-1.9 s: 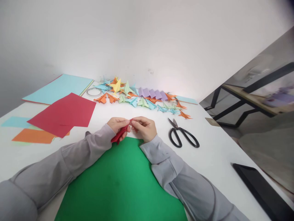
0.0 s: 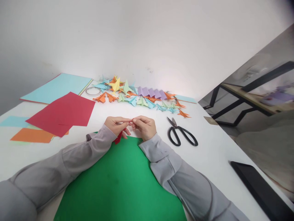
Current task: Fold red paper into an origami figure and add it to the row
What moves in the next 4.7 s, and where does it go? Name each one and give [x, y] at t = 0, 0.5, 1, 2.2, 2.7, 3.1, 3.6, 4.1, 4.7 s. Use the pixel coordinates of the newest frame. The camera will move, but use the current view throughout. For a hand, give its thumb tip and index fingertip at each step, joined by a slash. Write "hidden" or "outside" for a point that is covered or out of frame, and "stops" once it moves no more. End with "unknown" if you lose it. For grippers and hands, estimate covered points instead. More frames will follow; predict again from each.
folded red origami paper: [121, 132] [123, 130] [122, 132] [127, 124] [127, 125] [128, 125] [128, 126] [127, 128] [128, 124]
left hand: [131, 123]/[133, 121] [133, 120]/[131, 122] [132, 125]/[130, 125] [132, 126]/[131, 127] [130, 127]/[130, 128] [132, 126]/[130, 129] [134, 126]/[130, 129] [132, 126]/[130, 130] [133, 128]/[132, 125]
right hand: [132, 119]/[132, 122] [132, 117]/[133, 121] [129, 121]/[130, 123] [128, 126]/[130, 123] [128, 126]/[131, 125] [131, 121]/[131, 124] [137, 115]/[131, 123] [129, 122]/[130, 125] [130, 121]/[132, 123]

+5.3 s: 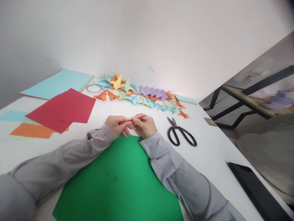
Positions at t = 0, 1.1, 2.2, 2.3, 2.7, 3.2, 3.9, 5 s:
left hand: [134, 123]/[133, 124] [134, 119]/[132, 122] [133, 121]/[131, 119] [133, 124]/[131, 121] [130, 124]/[130, 128] [133, 118]/[131, 122] [133, 127]/[130, 111] [130, 123]/[131, 118]
right hand: [132, 118]/[133, 120] [136, 116]/[136, 118] [133, 118]/[134, 121] [131, 120]/[132, 122] [129, 122]/[131, 123] [134, 117]/[136, 121] [137, 112]/[139, 118] [131, 119]/[134, 121]

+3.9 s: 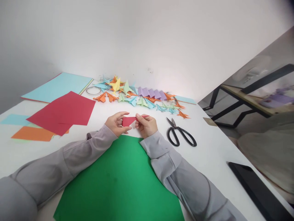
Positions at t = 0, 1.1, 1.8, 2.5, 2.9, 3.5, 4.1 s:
left hand: [133, 128]/[129, 113] [129, 124]/[130, 120] [131, 123]/[132, 123] [132, 123]/[131, 120] [130, 126]/[129, 122] [131, 123]/[129, 116] [128, 119]/[129, 113]
right hand: [137, 114]/[138, 120] [131, 120]/[134, 123] [132, 118]/[136, 124] [130, 120]/[133, 122] [129, 120]/[132, 122] [131, 121]/[133, 122] [133, 120]/[137, 120]

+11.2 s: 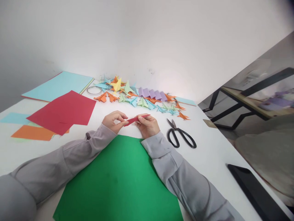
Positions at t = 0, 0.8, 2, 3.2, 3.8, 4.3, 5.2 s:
left hand: [128, 121]/[124, 124] [126, 118]/[128, 119] [129, 124]/[129, 117] [131, 121]/[129, 117] [130, 119]/[129, 117] [128, 120]/[127, 120] [127, 122]/[127, 120]
right hand: [138, 116]/[139, 116] [138, 115]/[138, 117] [142, 109]/[135, 116] [129, 121]/[130, 116] [129, 118]/[129, 117] [128, 121]/[127, 120] [127, 123]/[128, 123]

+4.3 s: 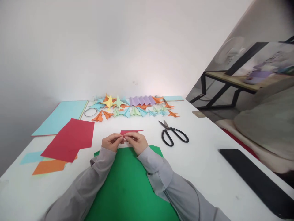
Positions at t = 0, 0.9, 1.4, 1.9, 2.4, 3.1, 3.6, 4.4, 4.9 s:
folded red origami paper: [125, 133] [125, 133] [127, 134] [126, 133] [124, 130] [124, 140] [124, 138] [123, 143] [123, 143]
left hand: [125, 137]/[125, 136] [125, 138]/[124, 136] [125, 139]/[126, 138] [124, 137]/[125, 137] [121, 135]/[121, 134] [125, 137]/[121, 136] [125, 137]/[125, 134] [123, 135]/[123, 142] [124, 137]/[122, 142]
right hand: [125, 137]/[124, 136] [125, 138]/[126, 137] [126, 137]/[128, 138] [126, 138]/[126, 135] [130, 135]/[132, 139] [126, 140]/[127, 141] [126, 137]/[128, 136] [124, 140]/[126, 142] [124, 140]/[125, 141]

